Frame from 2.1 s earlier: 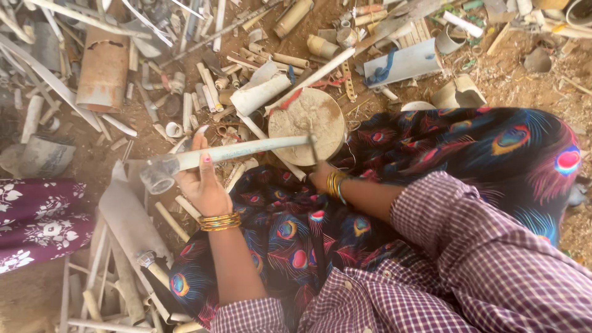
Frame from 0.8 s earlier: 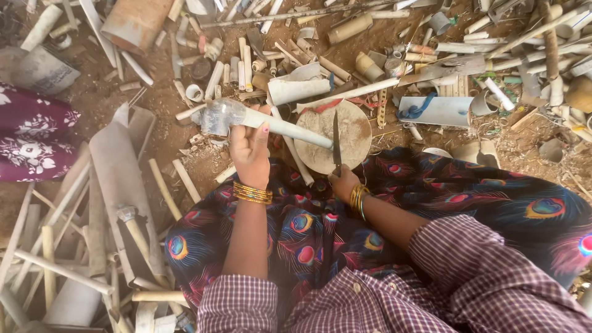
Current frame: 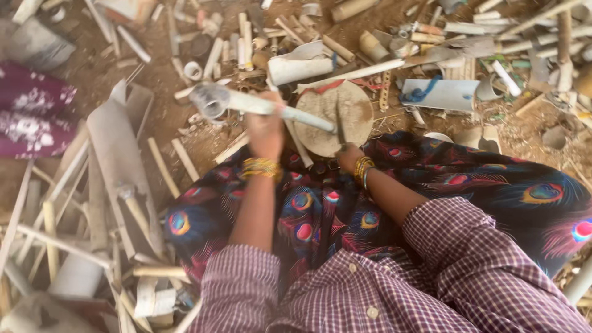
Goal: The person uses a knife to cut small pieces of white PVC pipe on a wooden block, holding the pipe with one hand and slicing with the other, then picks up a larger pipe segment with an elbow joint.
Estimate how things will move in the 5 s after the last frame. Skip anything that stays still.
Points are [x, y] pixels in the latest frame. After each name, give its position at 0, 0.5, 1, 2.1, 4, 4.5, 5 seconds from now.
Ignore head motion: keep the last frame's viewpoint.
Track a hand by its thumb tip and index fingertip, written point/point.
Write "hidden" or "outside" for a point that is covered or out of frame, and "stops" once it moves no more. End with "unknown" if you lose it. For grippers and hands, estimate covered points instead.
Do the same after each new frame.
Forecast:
knife with dark blade: [340, 128] [364, 116] [345, 118] [342, 97] hidden hidden [345, 116]
PVC pipe with gray elbow joint: [262, 106] [201, 85] hidden hidden hidden hidden hidden
white PVC pipe piece with split end: [294, 134] [294, 134] [294, 134] [270, 99] hidden hidden [292, 107]
left hand: [278, 108]/[272, 102] [235, 121]/[218, 108] [36, 238]/[3, 243] [280, 120]/[280, 120] unknown
right hand: [332, 152]/[339, 149] [351, 140]/[355, 140] [340, 144]/[345, 144] [335, 126]/[335, 122] [335, 148]/[337, 145] [336, 151]/[336, 147] [338, 137]/[339, 134]

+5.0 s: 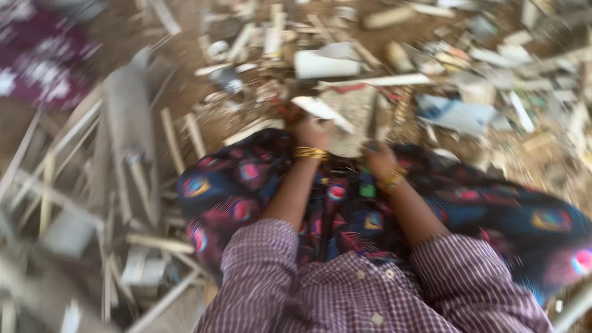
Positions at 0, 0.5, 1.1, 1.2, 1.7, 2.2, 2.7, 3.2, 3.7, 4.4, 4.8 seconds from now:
knife with dark blade: [373, 130] [347, 123] [358, 122] [351, 126] [341, 126] [359, 134] [357, 131] [337, 127] [352, 121] [336, 130] [347, 128]
left hand: [333, 118]/[322, 108] [325, 109]/[316, 103] [328, 112]/[321, 109] [329, 111]/[322, 108] [325, 113]/[313, 105] [322, 117]/[317, 110] [320, 121]/[315, 110] [322, 128]/[327, 114] [311, 111]/[304, 106] [314, 102]/[314, 103] [316, 101]/[314, 105]
right hand: [363, 150]/[364, 146] [344, 152]/[346, 146] [345, 153]/[351, 147] [345, 153]/[351, 145] [345, 157]/[350, 148] [341, 165]/[345, 157] [341, 159]/[350, 149] [337, 160]/[344, 153] [343, 154]/[351, 148] [330, 156]/[338, 150] [330, 164]/[336, 156]

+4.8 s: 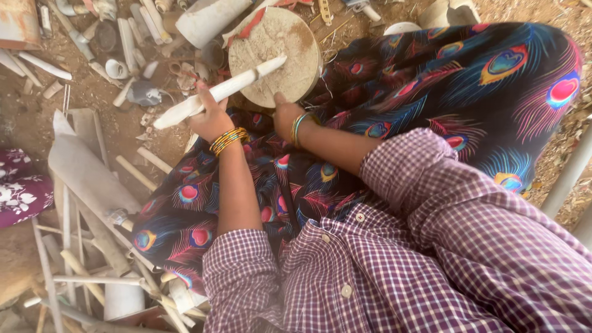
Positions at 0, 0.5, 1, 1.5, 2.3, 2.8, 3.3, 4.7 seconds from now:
knife with dark blade: [263, 81] [257, 87] [220, 76] [249, 70] [257, 83] [232, 91] [233, 71] [225, 95]
left hand: [201, 85]/[207, 86] [216, 81]/[220, 86] [218, 83]/[216, 81] [212, 87]/[214, 84] [207, 87]/[210, 85] [215, 86]/[212, 82] [215, 86]/[212, 80] [197, 89]/[204, 83]
right hand: [271, 128]/[272, 116] [265, 116]/[269, 101] [255, 119]/[256, 101] [264, 121]/[266, 106] [268, 123]/[270, 113] [261, 123]/[264, 109] [259, 118]/[262, 103] [253, 127]/[252, 111]

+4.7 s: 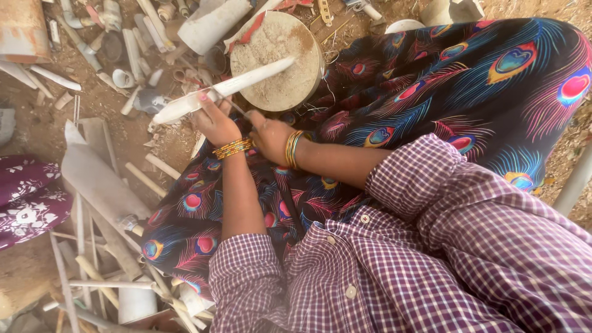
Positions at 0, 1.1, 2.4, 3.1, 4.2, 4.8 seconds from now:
knife with dark blade: [227, 100] [267, 81] [286, 71] [260, 85] [245, 91] [252, 88]
left hand: [200, 95]/[207, 89] [199, 97]/[213, 93] [198, 95]/[205, 90] [188, 100]/[190, 91] [195, 96]/[190, 82] [197, 88]/[196, 81]
right hand: [255, 131]/[254, 115] [273, 111]/[277, 102] [293, 112]/[295, 97] [272, 120]/[277, 109] [265, 126]/[268, 114] [263, 124]/[264, 111]

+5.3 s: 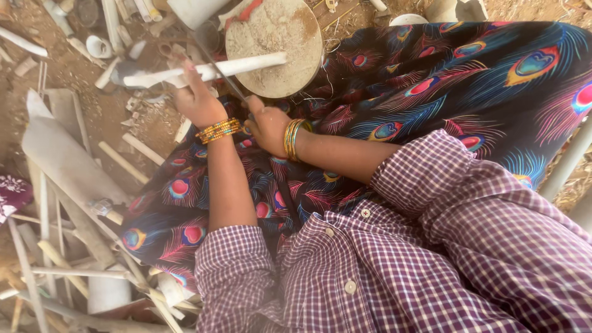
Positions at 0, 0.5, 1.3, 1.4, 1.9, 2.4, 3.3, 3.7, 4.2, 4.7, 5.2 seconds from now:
knife with dark blade: [223, 76] [236, 73] [252, 62] [239, 71] [224, 60] [250, 65] [244, 59] [248, 56] [208, 66] [243, 61] [239, 72]
white PVC pipe piece with split end: [205, 71] [216, 71] [217, 68] [218, 71] [217, 68] [215, 70] [213, 69] [215, 73] [219, 76] [218, 74] [209, 72]
left hand: [189, 66]/[200, 66] [189, 70]/[200, 70] [193, 71]/[198, 65] [194, 69]/[198, 64] [199, 68]/[200, 66] [199, 67]/[202, 64] [196, 69]/[199, 65] [197, 72]/[198, 65] [203, 73]/[208, 65] [204, 73]/[190, 56] [193, 70]/[189, 64]
right hand: [251, 116]/[252, 99] [256, 111]/[259, 101] [261, 108]/[266, 97] [257, 108]/[263, 97] [257, 108]/[261, 96] [261, 101]/[267, 91] [250, 101]/[255, 87] [254, 96]/[260, 80] [244, 102]/[244, 84] [246, 95]/[253, 82] [249, 97]/[257, 94]

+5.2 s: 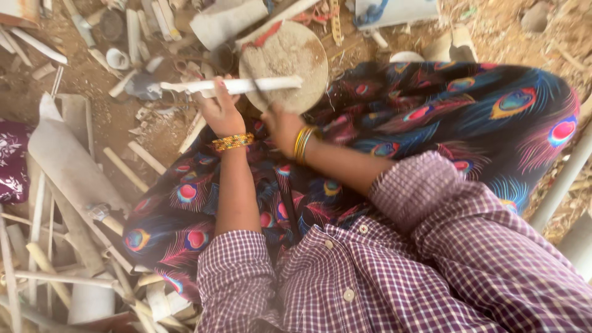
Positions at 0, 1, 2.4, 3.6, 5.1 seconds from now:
knife with dark blade: [258, 89] [259, 68] [258, 85] [255, 71] [235, 79]

